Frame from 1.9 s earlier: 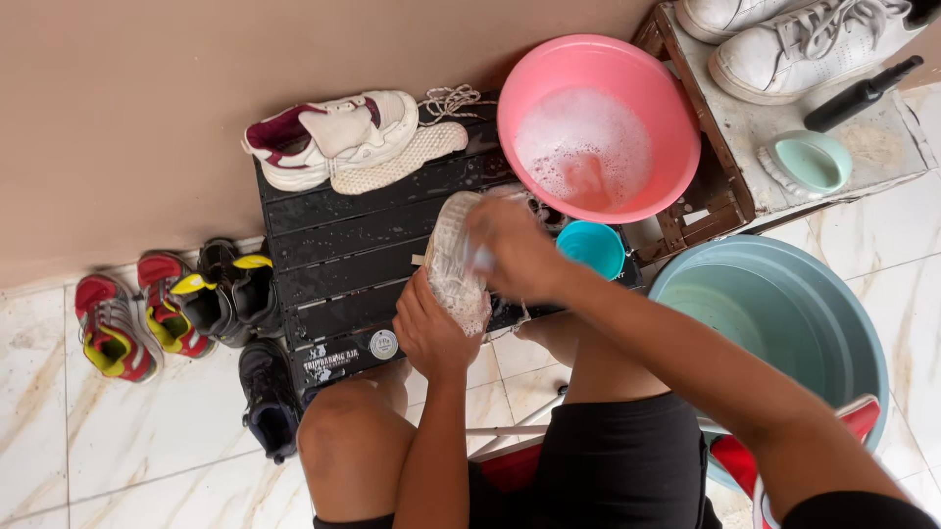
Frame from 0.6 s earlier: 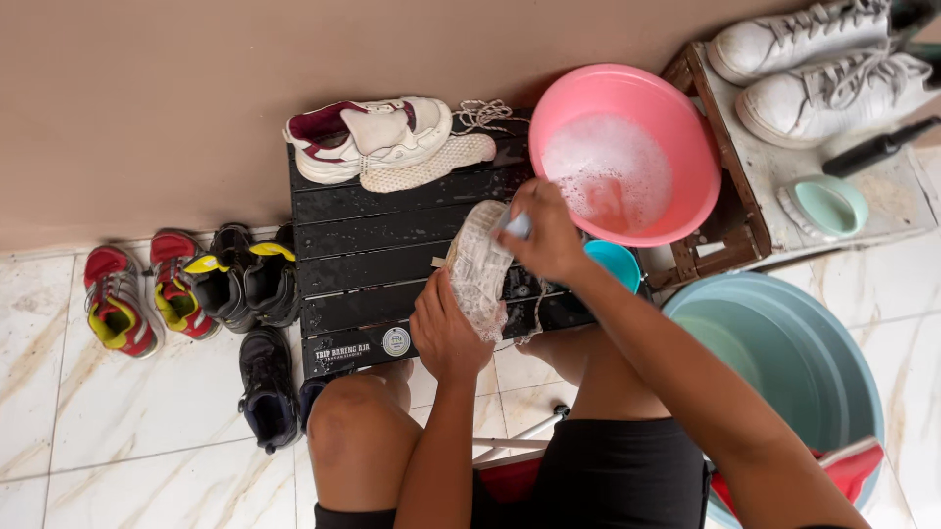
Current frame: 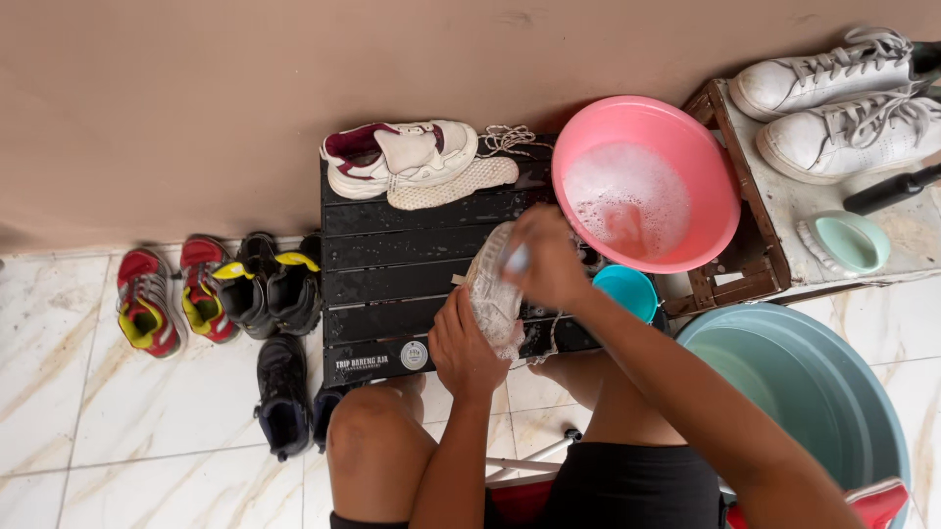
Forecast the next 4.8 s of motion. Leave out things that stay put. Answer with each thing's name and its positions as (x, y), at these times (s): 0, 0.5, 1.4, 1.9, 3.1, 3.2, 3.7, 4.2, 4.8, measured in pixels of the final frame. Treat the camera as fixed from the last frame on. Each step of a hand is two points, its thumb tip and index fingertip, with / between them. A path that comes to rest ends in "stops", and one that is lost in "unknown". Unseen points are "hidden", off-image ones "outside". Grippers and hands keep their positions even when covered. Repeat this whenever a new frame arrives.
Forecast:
pale blue scrub brush: (513, 260) (522, 224) (490, 268) (498, 245) (473, 279) (485, 258) (491, 297) (503, 295) (507, 324)
left hand: (515, 323)/(464, 288) (517, 321)/(455, 283) (522, 317)/(453, 287) (521, 316)/(459, 287) (519, 321)/(447, 280) (518, 319)/(443, 279) (513, 320)/(451, 284) (506, 325)/(455, 282) (510, 322)/(462, 291)
right hand: (498, 270)/(507, 261) (504, 228)/(528, 219) (477, 281)/(490, 267) (483, 250)/(499, 235) (458, 300)/(466, 276) (464, 268)/(481, 257) (467, 320)/(485, 305) (482, 309)/(499, 290) (484, 352)/(505, 328)

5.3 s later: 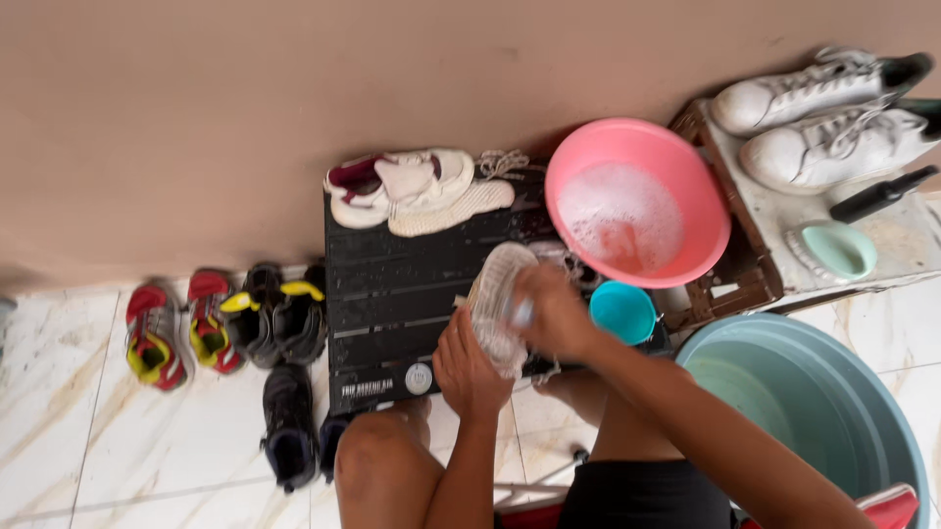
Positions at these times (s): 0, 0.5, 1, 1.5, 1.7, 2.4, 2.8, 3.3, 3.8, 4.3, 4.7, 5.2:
soapy white sneaker: (500, 309) (502, 308) (501, 308) (499, 306) (501, 307) (499, 306) (497, 310) (501, 302) (500, 302) (495, 308) (496, 300) (474, 315)
pale blue scrub brush: (519, 310) (538, 262) (533, 275) (506, 317) (496, 326) (513, 243) (491, 265) (519, 235) (517, 233) (498, 265) (545, 299) (545, 287)
left hand: (515, 339)/(464, 309) (522, 341)/(468, 306) (519, 344)/(469, 307) (518, 338)/(467, 307) (514, 342)/(467, 311) (520, 341)/(466, 308) (518, 334)/(462, 309) (521, 333)/(464, 307) (521, 334)/(462, 310) (517, 333)/(461, 308) (512, 338)/(458, 301) (457, 346)/(469, 281)
right hand: (497, 329)/(514, 309) (519, 271)/(537, 254) (513, 281)/(532, 269) (493, 341)/(498, 319) (478, 347)/(486, 325) (480, 266)/(499, 255) (467, 277)/(485, 276) (498, 234)/(522, 225) (494, 235)/(514, 227) (477, 276)/(490, 270) (522, 303)/(546, 292) (521, 316)/(541, 268)

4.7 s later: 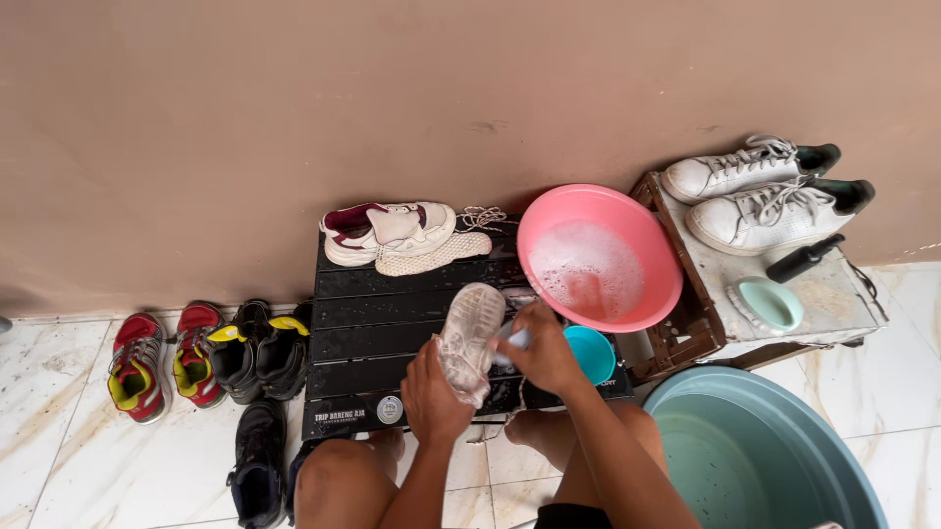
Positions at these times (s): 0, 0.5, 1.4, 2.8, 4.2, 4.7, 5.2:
soapy white sneaker: (469, 341) (448, 355) stops
pale blue scrub brush: (513, 341) (512, 328) (480, 318) (480, 335) (487, 370) (485, 374) (498, 313)
left hand: (483, 379)/(434, 341) (430, 384)/(446, 323) (460, 373)/(453, 329) (454, 383)/(456, 328) (456, 381)/(458, 331) (452, 383)/(460, 330) (445, 388)/(456, 330)
right hand: (492, 343)/(514, 335) (489, 354)/(509, 311) (474, 338)/(471, 312) (475, 356)/(462, 324) (482, 398)/(460, 367) (483, 406)/(474, 376) (480, 336)/(489, 303)

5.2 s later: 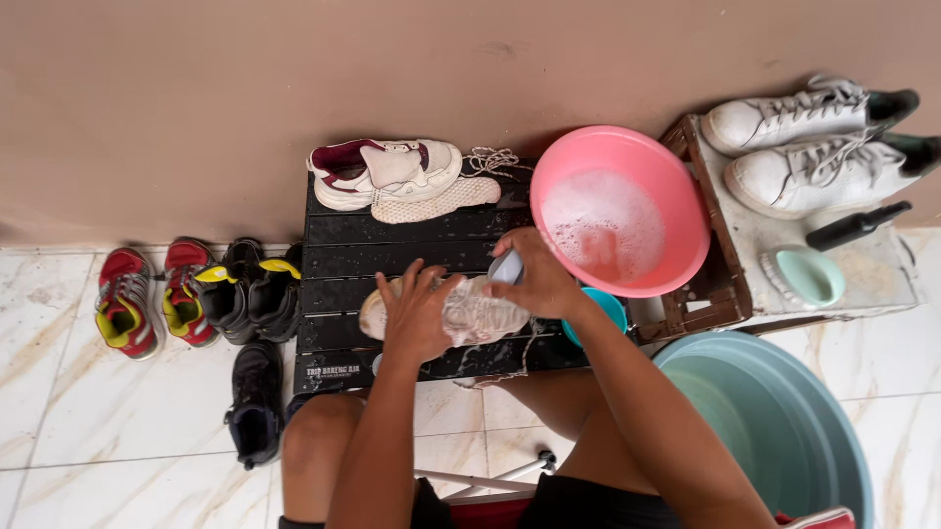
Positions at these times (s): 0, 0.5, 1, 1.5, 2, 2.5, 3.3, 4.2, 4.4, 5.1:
pale blue scrub brush: (506, 267) (497, 276) (492, 270) (496, 279) (499, 291) (501, 306) (504, 279) (503, 313) (511, 282) (518, 291)
left hand: (444, 342)/(458, 282) (473, 340)/(465, 275) (470, 340)/(470, 277) (472, 342)/(472, 279) (471, 344)/(472, 277) (468, 347)/(472, 278) (453, 342)/(467, 272) (450, 343)/(467, 277) (450, 343)/(468, 278) (458, 338)/(468, 276)
right hand: (485, 292)/(497, 256) (486, 293)/(497, 269) (482, 290)/(488, 266) (487, 300)/(490, 277) (488, 312)/(492, 291) (491, 331)/(487, 308) (491, 299)/(496, 273) (484, 343)/(490, 317) (499, 297)/(508, 282) (509, 307)/(516, 290)

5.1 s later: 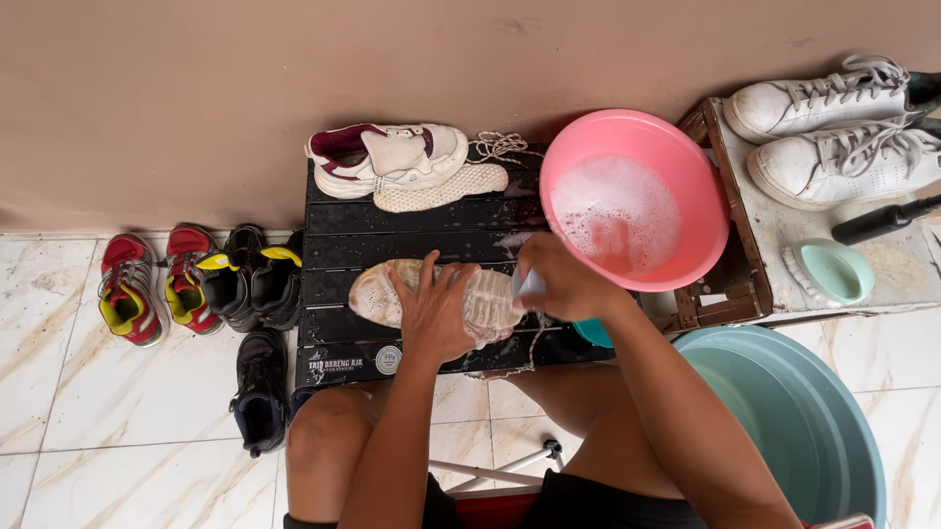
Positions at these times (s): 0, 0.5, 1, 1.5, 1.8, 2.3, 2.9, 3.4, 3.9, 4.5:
pale blue scrub brush: (528, 285) (503, 276) (487, 277) (479, 269) (489, 263) (468, 284) (493, 268) (478, 286) (474, 306) (490, 288)
left hand: (465, 332)/(475, 268) (460, 332)/(477, 268) (446, 335)/(455, 265) (443, 338)/(453, 274) (440, 333)/(449, 273) (444, 328)/(449, 275) (441, 328)/(454, 273) (443, 331)/(454, 276) (448, 326)/(455, 275) (470, 325)/(454, 272)
right hand: (518, 301)/(525, 283) (491, 298)/(497, 276) (470, 298)/(478, 276) (468, 282)/(473, 260) (474, 274)/(482, 256) (459, 306)/(464, 282) (486, 281)/(490, 263) (467, 309)/(473, 286) (460, 336)/(467, 312) (478, 307)/(484, 284)

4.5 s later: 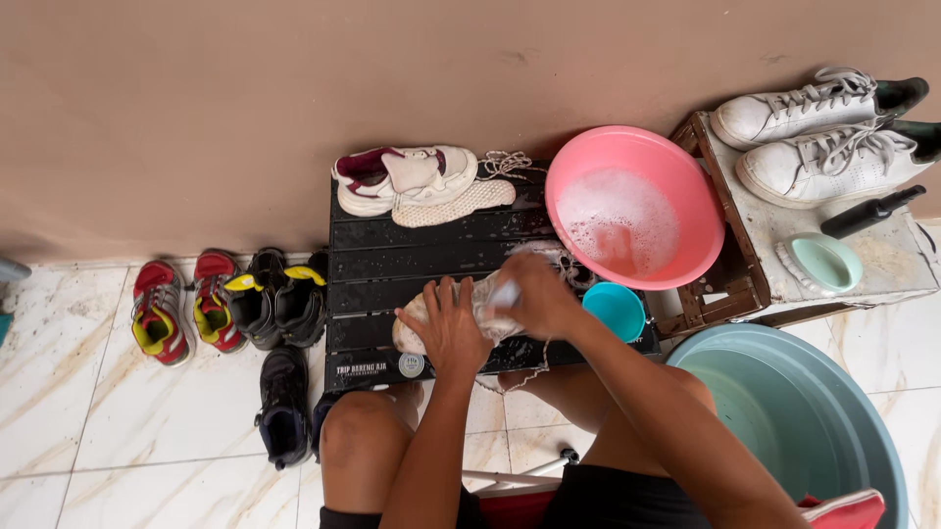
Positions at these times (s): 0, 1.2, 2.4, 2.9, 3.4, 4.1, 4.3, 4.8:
soapy white sneaker: (468, 313) (495, 298) (478, 303) (477, 301) (472, 309) (460, 325) (462, 320) (469, 314)
pale blue scrub brush: (503, 295) (579, 249) (474, 310) (469, 285) (499, 248) (472, 286) (481, 278) (515, 251)
left hand: (484, 332)/(468, 282) (480, 345)/(478, 276) (464, 359)/(449, 306) (461, 355)/(448, 303) (456, 362)/(444, 303) (444, 371)/(431, 315) stops
right hand: (492, 313)/(497, 292) (563, 259)/(579, 247) (464, 330)/(462, 317) (461, 304)/(461, 286) (486, 254)/(498, 239) (463, 303)/(467, 282) (471, 297)/(478, 282) (501, 255)/(522, 249)

